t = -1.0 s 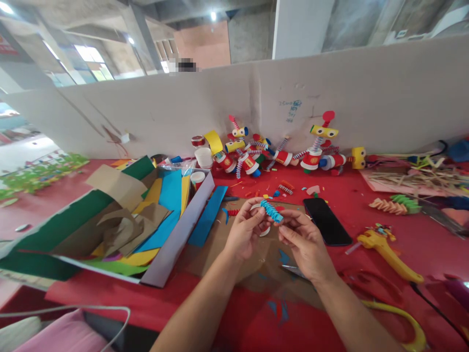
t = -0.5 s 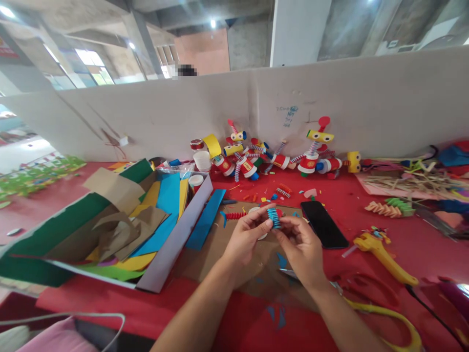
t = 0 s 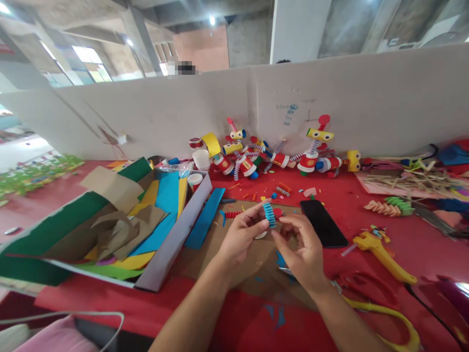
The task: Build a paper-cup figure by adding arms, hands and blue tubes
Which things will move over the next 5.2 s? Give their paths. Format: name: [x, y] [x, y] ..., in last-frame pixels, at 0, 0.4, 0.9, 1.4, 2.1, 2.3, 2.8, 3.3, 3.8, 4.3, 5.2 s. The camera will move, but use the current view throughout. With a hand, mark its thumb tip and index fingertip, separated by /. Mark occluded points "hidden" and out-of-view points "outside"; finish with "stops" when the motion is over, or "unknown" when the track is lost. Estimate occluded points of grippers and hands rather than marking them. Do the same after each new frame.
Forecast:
blue folded paper spring: [270, 215] [275, 219] [260, 210] [257, 211] [260, 212] [261, 214] [265, 212] [267, 217] [267, 213] [255, 213] [257, 213]
left hand: [272, 222]/[271, 201] [270, 227]/[274, 204] [222, 199]/[221, 195] [205, 196]/[208, 196] [232, 201]/[231, 196] [261, 218]/[262, 204] [262, 214]/[261, 205] [269, 219]/[266, 211] [268, 217]/[265, 211] [238, 210]/[250, 207] [248, 220]/[257, 222]
right hand: [276, 231]/[279, 221] [280, 224]/[280, 210] [260, 206]/[261, 199] [256, 212]/[256, 202] [262, 208]/[263, 199] [267, 210]/[267, 204] [271, 219]/[274, 212] [270, 224]/[267, 218] [272, 220]/[271, 213] [260, 211]/[258, 205] [258, 212]/[256, 207]

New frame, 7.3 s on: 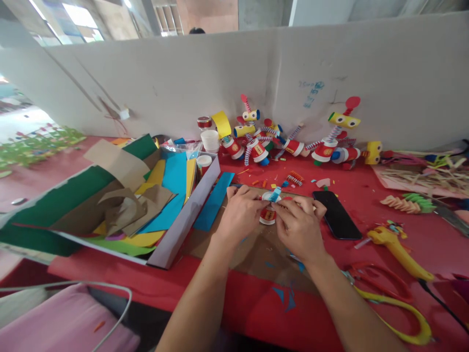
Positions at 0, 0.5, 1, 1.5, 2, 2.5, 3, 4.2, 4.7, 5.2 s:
left hand: [259, 204]/[270, 208] [264, 205]/[268, 211] [261, 202]/[276, 196] [260, 197]/[272, 187] [267, 198]/[274, 192] [266, 196]/[273, 188] [265, 197]/[272, 188] [233, 184]/[233, 167] [212, 184]/[201, 175] [225, 183]/[226, 179]
right hand: [278, 213]/[271, 206] [279, 208]/[274, 204] [280, 201]/[275, 196] [274, 197]/[275, 192] [278, 199]/[275, 193] [279, 209]/[274, 207] [276, 211]/[272, 208] stops

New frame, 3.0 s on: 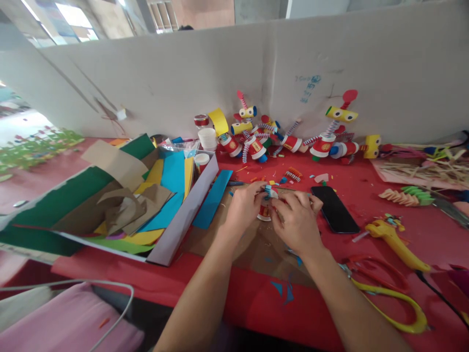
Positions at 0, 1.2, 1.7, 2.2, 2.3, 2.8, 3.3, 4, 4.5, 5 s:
blue folded paper spring: [268, 191] [269, 192] [269, 193] [269, 193] [269, 193] [270, 192] [266, 190] [267, 185] [266, 186] [258, 219]
yellow hot glue gun: [392, 240] [392, 240] [392, 240] [392, 240] [392, 240] [392, 240] [392, 240] [386, 233] [383, 232] [407, 231]
left hand: [263, 194]/[269, 184] [229, 181]/[229, 164] [208, 181]/[198, 173] [221, 181]/[222, 176] [229, 182]/[232, 176] [262, 202]/[269, 179] [261, 196]/[266, 184] [245, 188]/[249, 179] [272, 181]/[266, 171] [262, 215]/[256, 204]
right hand: [273, 207]/[270, 204] [270, 208]/[268, 204] [272, 209]/[268, 203] [272, 208]/[268, 204] [272, 208]/[268, 204] [273, 209]/[269, 207] [277, 208]/[270, 199] [382, 234]/[384, 230] [381, 232]/[383, 228] [409, 242]/[416, 253]

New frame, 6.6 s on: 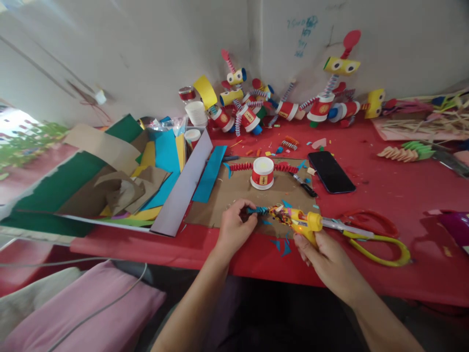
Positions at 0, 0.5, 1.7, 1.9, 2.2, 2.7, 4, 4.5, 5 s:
blue folded paper spring: [257, 211] [257, 210] [259, 212] [260, 212] [259, 211] [259, 211] [252, 196] [251, 188] [250, 190]
yellow hot glue gun: [300, 221] [299, 220] [302, 216] [301, 216] [306, 214] [305, 222] [290, 152] [281, 148] [279, 150]
left hand: [254, 215]/[256, 211] [255, 215]/[256, 211] [255, 217]/[258, 216] [255, 217]/[258, 215] [255, 217]/[257, 214] [255, 216]/[257, 213] [248, 201]/[255, 182] [246, 193]/[255, 169] [245, 193]/[254, 169]
right hand: [295, 233]/[301, 246] [292, 231]/[293, 235] [296, 228]/[299, 241] [295, 228]/[294, 234] [300, 224]/[302, 235] [300, 233]/[300, 243] [289, 166]/[296, 177] [286, 164]/[294, 177] [285, 163]/[295, 176]

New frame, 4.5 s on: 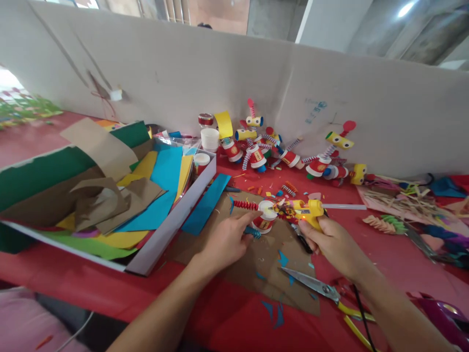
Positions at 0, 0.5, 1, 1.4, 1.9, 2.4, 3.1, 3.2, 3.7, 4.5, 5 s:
blue folded paper spring: [253, 232] [252, 233] [252, 234] [251, 233] [251, 231] [266, 199] [271, 204] [272, 205] [271, 205] [271, 204] [269, 208]
yellow hot glue gun: [303, 210] [303, 211] [301, 208] [301, 206] [350, 205] [355, 238] [364, 246] stops
left hand: [247, 236]/[262, 212] [246, 236]/[260, 212] [245, 236]/[259, 212] [245, 236]/[259, 212] [246, 234]/[256, 214] [262, 203]/[270, 198] [265, 204]/[276, 204] [265, 204]/[276, 204] [265, 204]/[275, 205] [262, 204]/[274, 197] [259, 204]/[269, 209]
right hand: [298, 220]/[302, 234] [297, 219]/[303, 233] [297, 215]/[308, 231] [297, 215]/[310, 231] [344, 216]/[346, 227] [359, 243]/[365, 234] [344, 252]/[341, 241] [341, 253]/[338, 242] [304, 240]/[297, 231] [277, 210]/[268, 208] [276, 210]/[267, 209]

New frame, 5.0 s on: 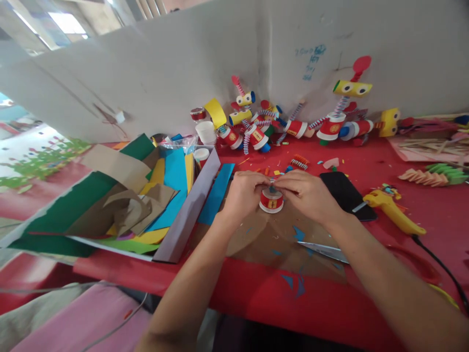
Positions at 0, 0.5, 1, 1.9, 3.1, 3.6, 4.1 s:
left hand: [261, 185]/[272, 188] [264, 197]/[277, 183] [265, 195]/[277, 187] [264, 197]/[276, 186] [263, 199]/[278, 187] [263, 200]/[277, 187] [274, 202]/[273, 175]
right hand: [279, 186]/[270, 188] [281, 189]/[270, 193] [282, 190]/[270, 193] [287, 193]/[269, 190] [289, 194]/[268, 192] stops

